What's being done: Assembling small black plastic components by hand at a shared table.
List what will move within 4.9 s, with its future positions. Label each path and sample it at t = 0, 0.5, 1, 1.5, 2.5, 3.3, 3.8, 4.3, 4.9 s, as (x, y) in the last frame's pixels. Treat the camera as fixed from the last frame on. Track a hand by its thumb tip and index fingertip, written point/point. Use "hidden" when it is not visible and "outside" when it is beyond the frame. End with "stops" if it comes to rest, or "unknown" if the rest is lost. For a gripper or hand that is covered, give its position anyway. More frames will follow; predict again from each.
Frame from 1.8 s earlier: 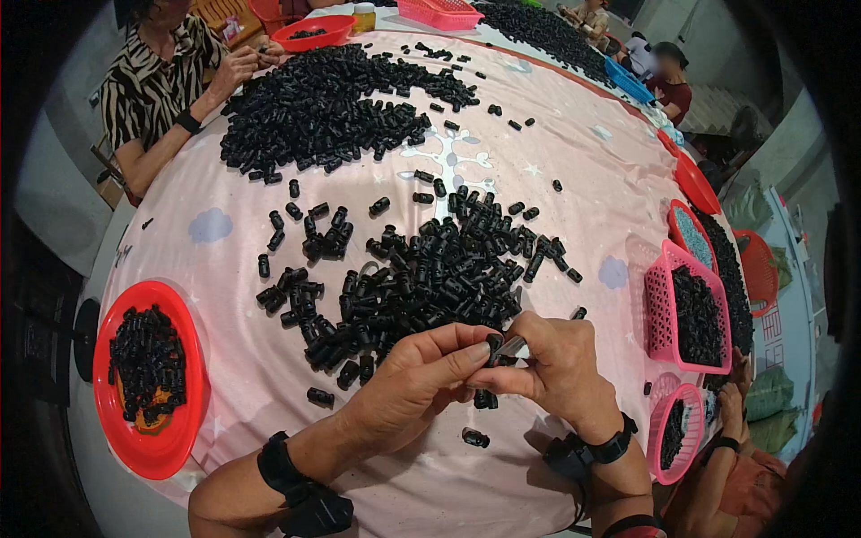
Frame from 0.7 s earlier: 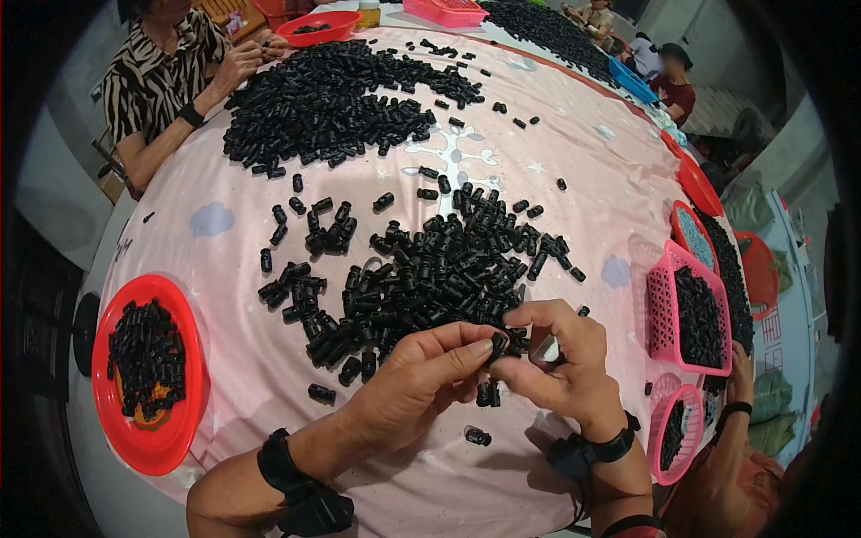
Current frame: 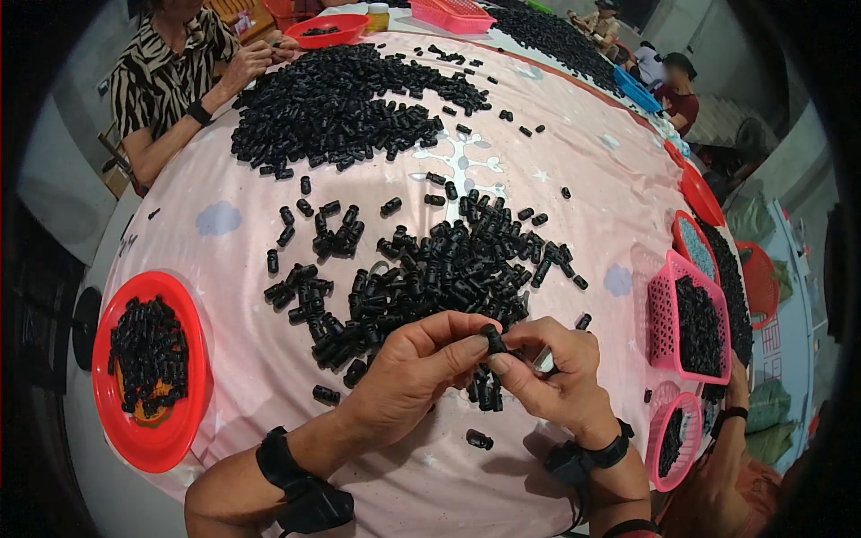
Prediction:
small metal trimming knife: (543, 359) (525, 350) (518, 349) (518, 351) (513, 354) (511, 355) (539, 356) (543, 354) (524, 358)
left hand: (477, 341)/(495, 326) (480, 347)/(498, 341) (482, 349)/(501, 344) (484, 350)/(502, 343) (483, 353)/(501, 348) (483, 353)/(499, 347) (483, 344)/(501, 339) (474, 333)/(493, 328) (473, 343)/(494, 333)
right hand: (497, 359)/(508, 343) (484, 377)/(516, 354) (478, 389)/(521, 355) (476, 388)/(524, 353) (475, 385)/(527, 356) (473, 387)/(524, 358) (505, 362)/(506, 330) (502, 355)/(508, 337) (479, 386)/(513, 359)

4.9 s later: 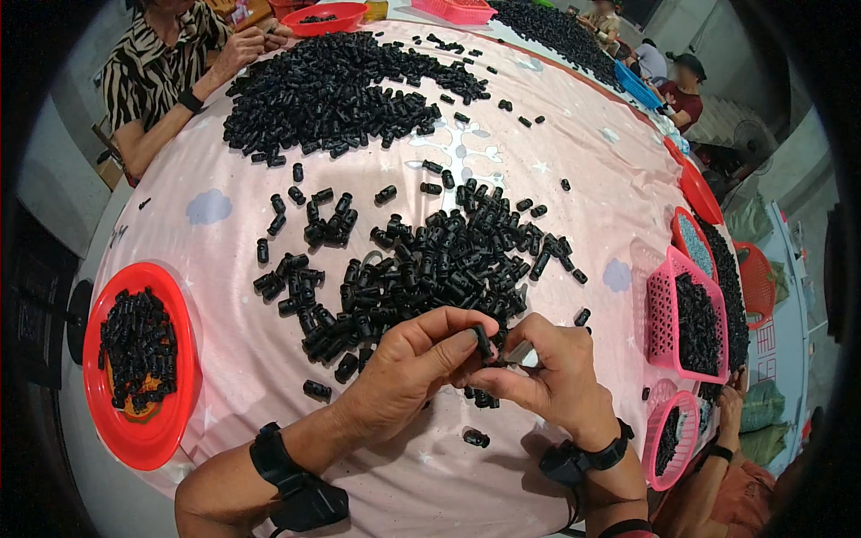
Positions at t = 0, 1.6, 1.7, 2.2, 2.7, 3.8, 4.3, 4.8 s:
small metal trimming knife: (522, 354) (509, 350) (508, 350) (502, 359) (553, 341) (518, 333) (548, 357) (524, 362)
small black plastic component: (483, 342) (488, 350) (487, 350) (484, 349) (520, 332) (492, 332) (500, 346) (474, 346)
left hand: (469, 337)/(491, 326) (479, 345)/(499, 335) (480, 344)/(499, 334) (473, 351)/(490, 337) (433, 452)/(451, 399) outside (425, 348)/(425, 316) (461, 340)/(474, 325)
right hand: (475, 382)/(510, 354) (468, 386)/(527, 354) (467, 386)/(526, 354) (466, 388)/(513, 355) (515, 343)/(523, 328) (492, 351)/(501, 339) (500, 366)/(502, 343) (471, 374)/(496, 349)

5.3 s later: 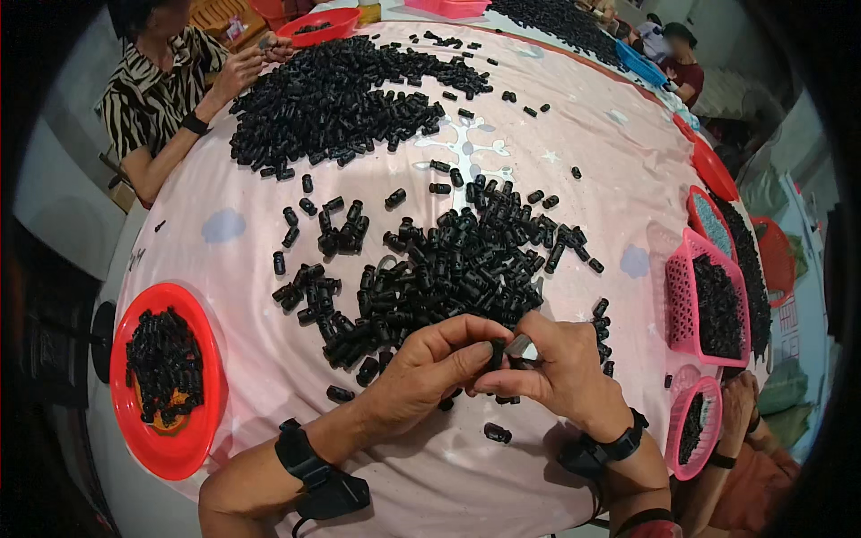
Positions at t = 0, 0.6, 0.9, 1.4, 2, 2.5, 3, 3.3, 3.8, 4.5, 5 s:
small metal trimming knife: (521, 348) (520, 349) (520, 348) (517, 353) (551, 360) (563, 349) (538, 346) (525, 346) (524, 348) (524, 349) (520, 356)
right hand: (480, 390)/(526, 352) (481, 389)/(536, 352) (482, 389)/(538, 353) (480, 391)/(537, 356) (502, 360)/(511, 340) (516, 353)/(509, 324) (494, 379)/(521, 346) (486, 384)/(530, 351) (486, 385)/(536, 349) (487, 383)/(541, 352) (487, 390)/(537, 357)

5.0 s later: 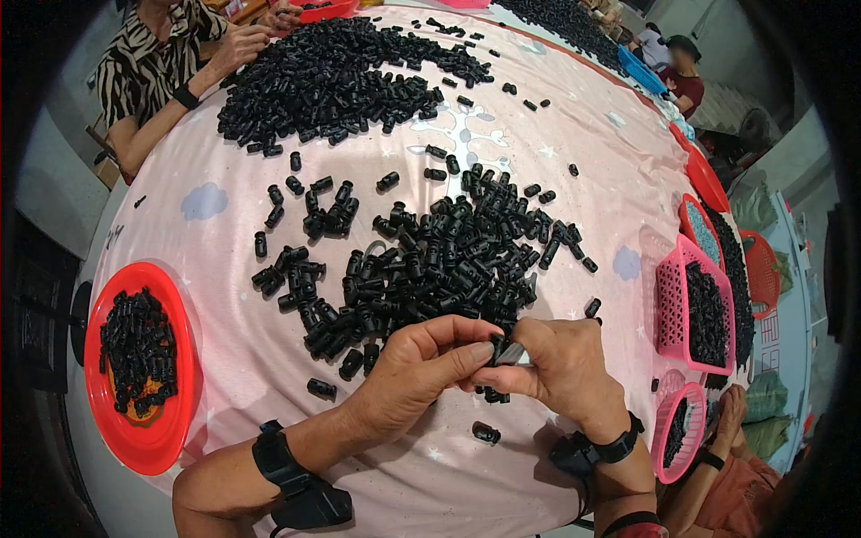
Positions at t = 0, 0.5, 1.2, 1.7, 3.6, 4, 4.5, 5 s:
small metal trimming knife: (514, 354) (547, 355) (545, 371) (537, 359) (512, 349) (562, 355) (568, 462) (566, 531)
small black plastic component: (496, 347) (496, 346) (488, 341) (486, 342) (489, 352) (489, 340) (499, 468) (493, 535)
left hand: (485, 345)/(498, 334) (479, 337)/(494, 327) (470, 331)/(486, 323) (472, 338)/(492, 324) (478, 345)/(496, 334) (476, 336)/(493, 321) (478, 473)/(497, 431) outside
right hand: (478, 388)/(530, 355) (504, 362)/(506, 331) (494, 364)/(498, 331) (480, 373)/(512, 350) (471, 389)/(523, 352) (493, 377)/(520, 340) (488, 487)/(491, 446) (612, 502)/(608, 463)

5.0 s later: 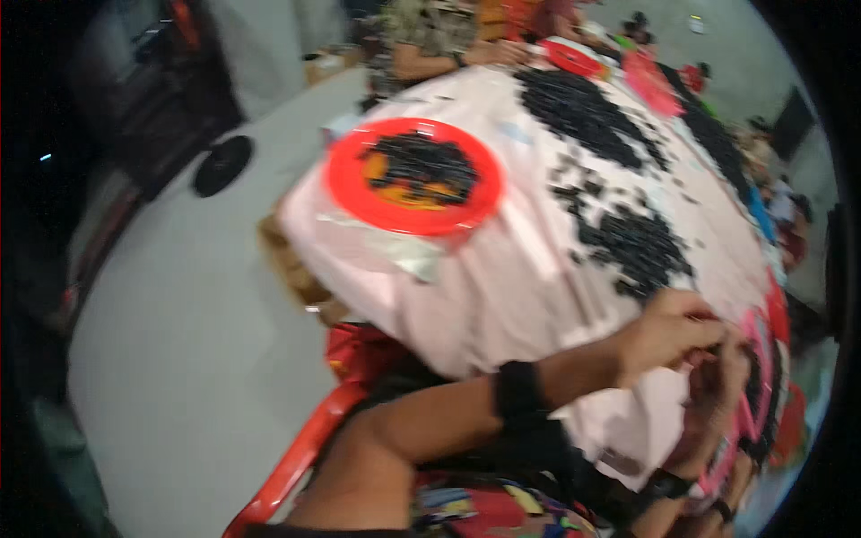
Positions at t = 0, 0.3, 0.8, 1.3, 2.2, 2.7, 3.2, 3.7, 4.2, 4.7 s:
small metal trimming knife: (696, 341) (696, 366) (683, 418) (669, 423) (659, 409) (658, 410) (656, 410) (652, 413) (675, 430) (669, 443)
small black plastic component: (664, 334) (659, 361) (663, 383) (654, 399) (650, 400) (650, 403) (648, 403) (648, 400) (658, 395) (658, 398)
left hand: (713, 321)/(710, 332) (664, 341)/(667, 348) (657, 387)/(668, 373) (654, 397)/(658, 395) (650, 396)/(655, 398) (653, 396)/(661, 399) (649, 396)/(655, 402) (650, 395)/(656, 396) (656, 384)/(663, 382) (655, 390)/(663, 390)
right hand: (713, 332)/(707, 321) (679, 349)/(665, 348) (665, 397)/(665, 380) (637, 419)/(662, 412) (625, 417)/(657, 411) (624, 419)/(656, 413) (622, 418)/(655, 414) (619, 419)/(655, 415) (651, 413)/(671, 395) (646, 416)/(672, 398)

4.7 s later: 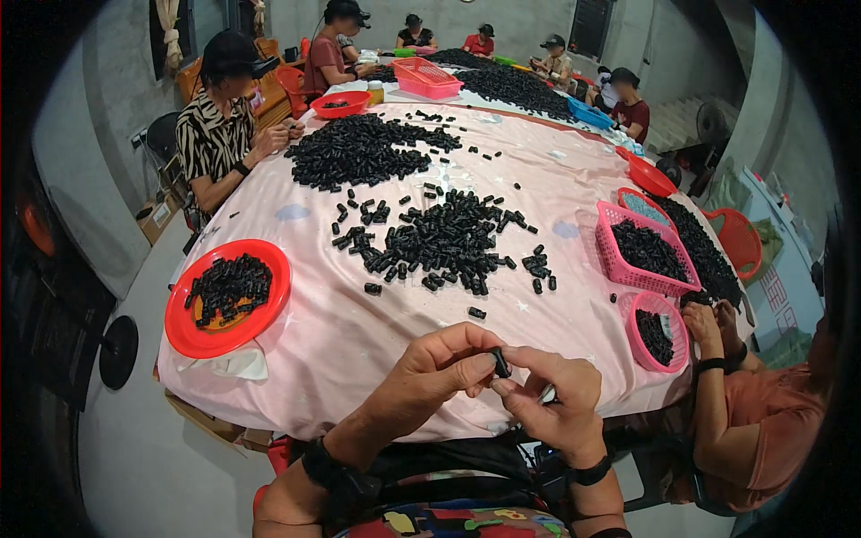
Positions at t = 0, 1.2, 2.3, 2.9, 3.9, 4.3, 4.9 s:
small metal trimming knife: (548, 393) (536, 379) (529, 369) (543, 379) (546, 379) (556, 370) (559, 369)
small black plastic component: (499, 362) (253, 263) hidden hidden hidden hidden hidden
small black plastic component: (373, 288) (373, 288) (481, 354) (496, 368) (497, 359) (504, 360) (510, 364)
left hand: (488, 358)/(504, 351) (247, 264)/(258, 263) (470, 346)/(481, 341) (486, 362)/(497, 366) (482, 353)/(499, 346) (488, 356)/(502, 354) (492, 360)/(507, 362)
right hand: (501, 384)/(512, 354) (505, 367)/(514, 366) (490, 375)/(509, 337) (497, 386)/(501, 348) (505, 375)/(510, 349) (516, 363)/(516, 349) (518, 365)/(518, 350)

